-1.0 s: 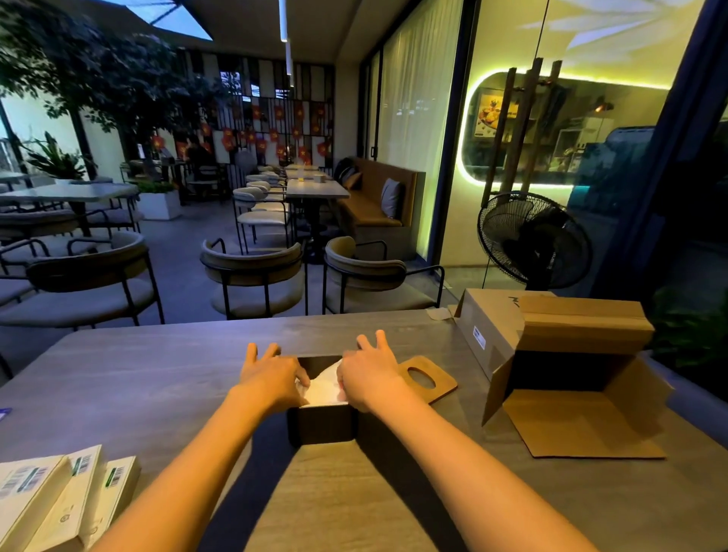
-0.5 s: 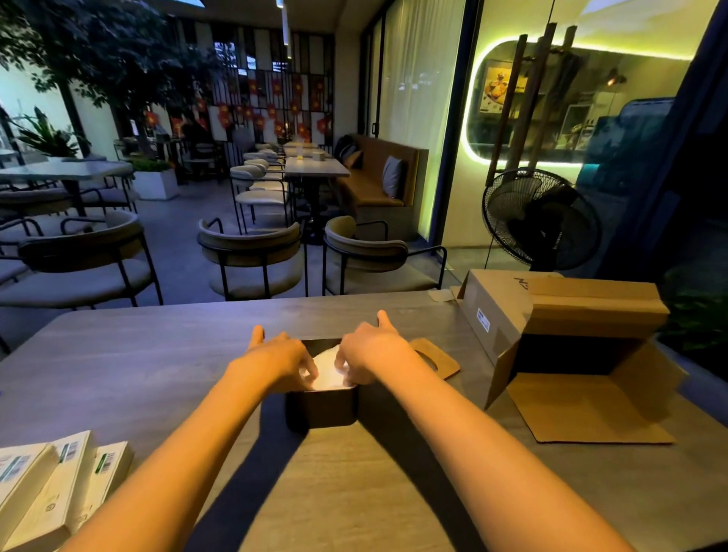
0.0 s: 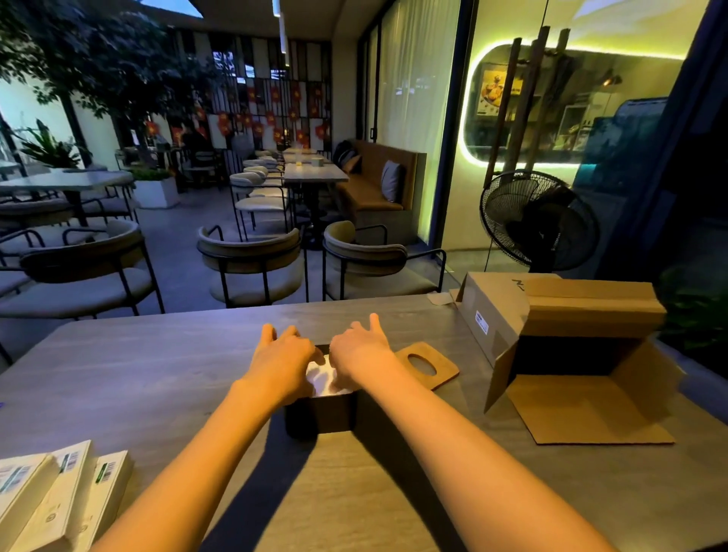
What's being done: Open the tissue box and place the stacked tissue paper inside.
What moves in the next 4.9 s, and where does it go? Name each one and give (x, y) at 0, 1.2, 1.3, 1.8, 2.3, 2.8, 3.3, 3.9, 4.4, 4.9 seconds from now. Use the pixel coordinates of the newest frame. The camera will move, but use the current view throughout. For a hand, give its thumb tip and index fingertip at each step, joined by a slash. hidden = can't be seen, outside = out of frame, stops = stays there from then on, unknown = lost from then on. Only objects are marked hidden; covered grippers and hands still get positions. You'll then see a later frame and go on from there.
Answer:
wooden lid with oval hole: (424, 365) (370, 332) (348, 333) (325, 363) (328, 372) (327, 376) (323, 376) (328, 382) (344, 394) (346, 397)
black tissue box: (322, 399) (327, 398) (334, 399) (327, 402) (330, 411) (329, 412) (327, 414) (337, 414) (354, 424) (360, 427)
white tissue paper stack: (324, 379) (336, 371) (337, 376) hidden hidden hidden hidden hidden hidden (351, 387)
left hand: (318, 378)/(324, 352) (335, 382)/(345, 368) (322, 362)/(333, 348) (293, 351)/(299, 341) (300, 365)/(307, 343) (301, 370)/(317, 352) (316, 358)/(326, 346) (323, 385)/(313, 372) (371, 422)/(335, 400) (373, 420)/(334, 402)
right hand: (338, 370)/(344, 352) (372, 346)/(367, 328) (349, 353)/(338, 335) (331, 382)/(312, 365) (324, 368)/(326, 345) (325, 366)/(328, 344) (325, 370)/(331, 341) (333, 376)/(338, 369) (357, 390)/(377, 363) (366, 381)/(369, 363)

